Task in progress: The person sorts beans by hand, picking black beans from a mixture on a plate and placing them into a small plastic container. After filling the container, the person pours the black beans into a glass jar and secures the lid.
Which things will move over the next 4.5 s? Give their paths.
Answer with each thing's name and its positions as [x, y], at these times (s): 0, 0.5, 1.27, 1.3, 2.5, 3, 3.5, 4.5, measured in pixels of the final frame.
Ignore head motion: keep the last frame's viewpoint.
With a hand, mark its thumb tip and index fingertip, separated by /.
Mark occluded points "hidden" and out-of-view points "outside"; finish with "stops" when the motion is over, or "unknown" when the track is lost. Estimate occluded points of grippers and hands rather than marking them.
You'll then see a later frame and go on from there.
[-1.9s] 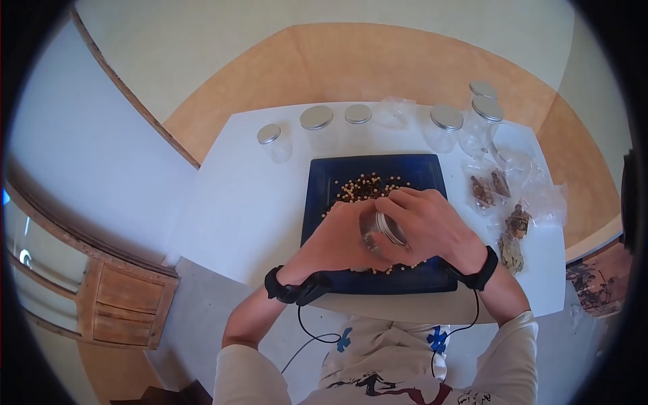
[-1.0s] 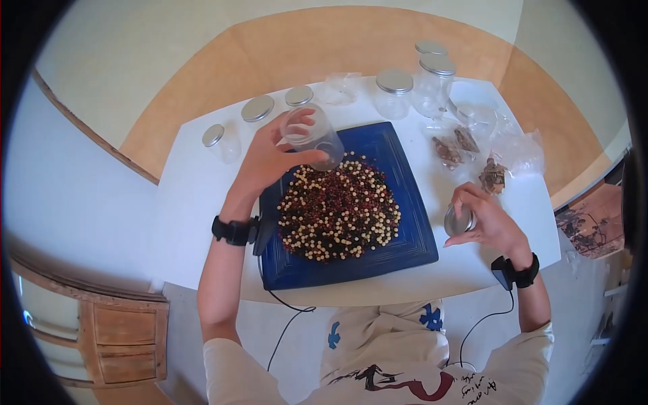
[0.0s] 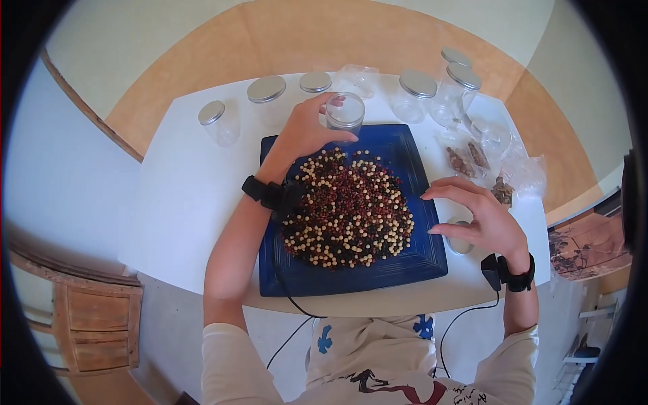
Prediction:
small clear plastic jar: [344, 119] [340, 132] [353, 145] [355, 144] [349, 145] stops
left hand: [353, 139]/[342, 98] [346, 155]/[341, 117] [335, 174]/[334, 138] [331, 174]/[331, 139] [312, 191]/[320, 184] [311, 198]/[316, 189] [302, 194]/[309, 184] [330, 121]/[343, 113]
right hand: [432, 235]/[429, 196] [390, 173]/[388, 164] [383, 178]/[375, 168] [382, 179]/[373, 169] [380, 176]/[376, 170] [371, 137]/[367, 126] [373, 139]/[373, 133] [376, 186]/[374, 183]

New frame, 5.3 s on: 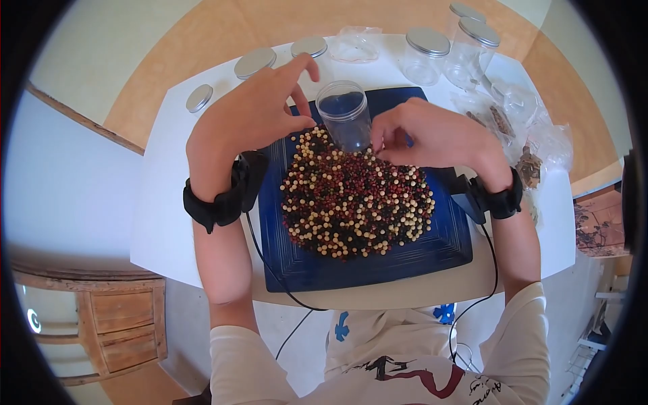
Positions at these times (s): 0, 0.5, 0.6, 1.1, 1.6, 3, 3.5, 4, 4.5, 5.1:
small clear plastic jar: [344, 115] [344, 115] [345, 116] [346, 107] [354, 92] [348, 114] stops
left hand: [305, 119]/[311, 89] [307, 151]/[310, 140] [309, 154]/[310, 143] [303, 148]/[303, 141] [306, 146]/[305, 140] [332, 82]/[330, 70] [303, 127]/[301, 122] [310, 157]/[313, 144] [297, 156]/[308, 148] [284, 144]/[287, 141]
right hand: [386, 156]/[383, 150] [356, 103]/[356, 92] [355, 102]/[355, 88] [365, 119]/[365, 109] [370, 106]/[371, 95] [371, 117]/[373, 110] [389, 142]/[383, 137] [393, 144]/[387, 138] [398, 138]/[395, 133] [368, 86]/[359, 74]

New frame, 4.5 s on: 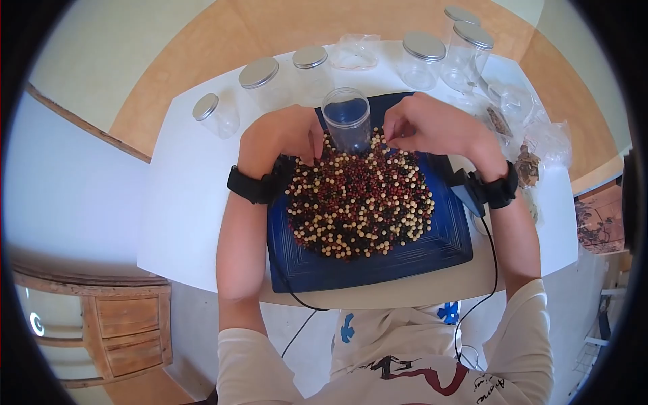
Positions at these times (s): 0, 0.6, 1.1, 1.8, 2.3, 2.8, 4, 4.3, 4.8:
left hand: [301, 162]/[311, 154] [288, 150]/[291, 147] [332, 94]/[329, 87] [303, 105]/[300, 101] [300, 140]/[309, 132] [302, 154]/[310, 143] [287, 129]/[286, 121] [291, 88]/[288, 84] [314, 83]/[313, 74]
right hand: [396, 142]/[393, 137] [366, 93]/[357, 82] [397, 112]/[390, 104] [397, 134]/[392, 128] [404, 133]/[396, 127] [402, 124]/[392, 115] [371, 90]/[359, 75] [382, 102]/[376, 98] [390, 126]/[386, 123]

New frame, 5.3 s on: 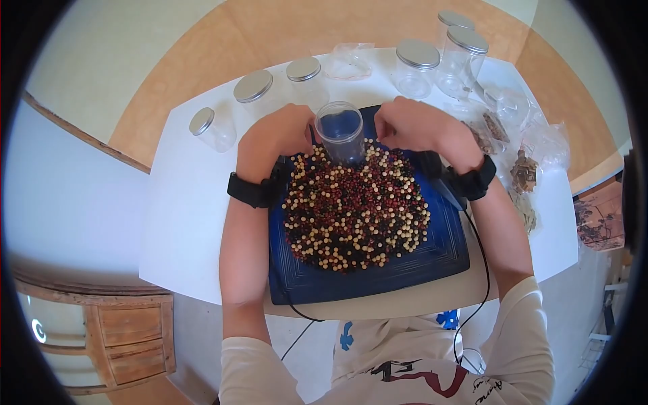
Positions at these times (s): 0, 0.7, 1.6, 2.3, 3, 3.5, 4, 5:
left hand: [309, 151]/[312, 139] [311, 153]/[310, 144] [312, 100]/[313, 92] [297, 147]/[303, 139] [299, 157]/[305, 151] [299, 156]/[304, 152] [300, 159]/[305, 156] [295, 148]/[298, 144]
right hand: [386, 139]/[385, 135] [356, 107]/[345, 99] [383, 141]/[378, 135] [386, 150]/[381, 143] [389, 152]/[384, 146] [387, 155]/[381, 148] [384, 140]/[381, 133] [355, 113]/[346, 99]

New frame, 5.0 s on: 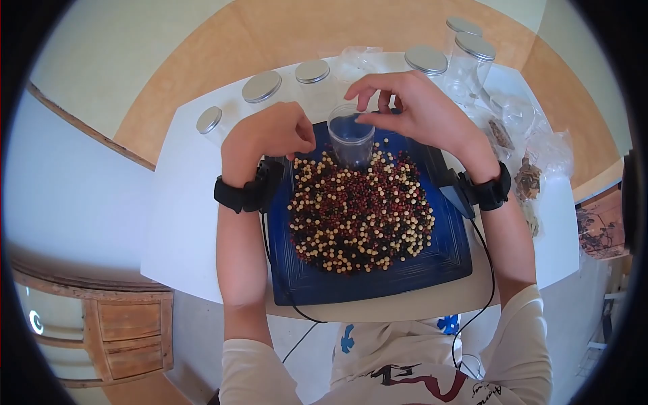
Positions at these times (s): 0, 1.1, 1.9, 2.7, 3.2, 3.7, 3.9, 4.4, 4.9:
left hand: [303, 150]/[305, 146] [312, 99]/[308, 96] [318, 149]/[319, 144] [309, 123]/[309, 117] [331, 107]/[328, 97] [317, 158]/[321, 149] [315, 160]/[321, 153] [317, 158]/[320, 152] [313, 135]/[312, 130]
right hand: [364, 116]/[355, 103] [396, 147]/[394, 142] [371, 98]/[372, 97] [383, 155]/[378, 149] [385, 161]/[384, 156] [370, 108]/[369, 103] [367, 115]/[360, 109] [362, 107]/[362, 99] [376, 119]/[374, 117]

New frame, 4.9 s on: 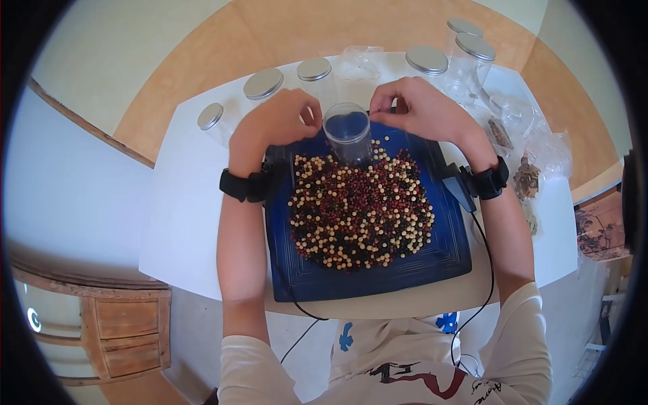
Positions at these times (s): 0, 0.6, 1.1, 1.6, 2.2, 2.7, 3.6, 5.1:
left hand: [314, 132]/[313, 127] [340, 110]/[338, 101] [320, 151]/[320, 143] [321, 160]/[317, 152] [321, 155]/[316, 147] [314, 120]/[313, 114] [301, 145]/[306, 139] [287, 136]/[289, 131]
right hand: [377, 117]/[375, 115] [399, 146]/[393, 141] [409, 154]/[408, 149] [380, 107]/[383, 102] [386, 122]/[393, 123] [410, 156]/[405, 151] [411, 154]/[406, 147] [380, 99]/[378, 96]

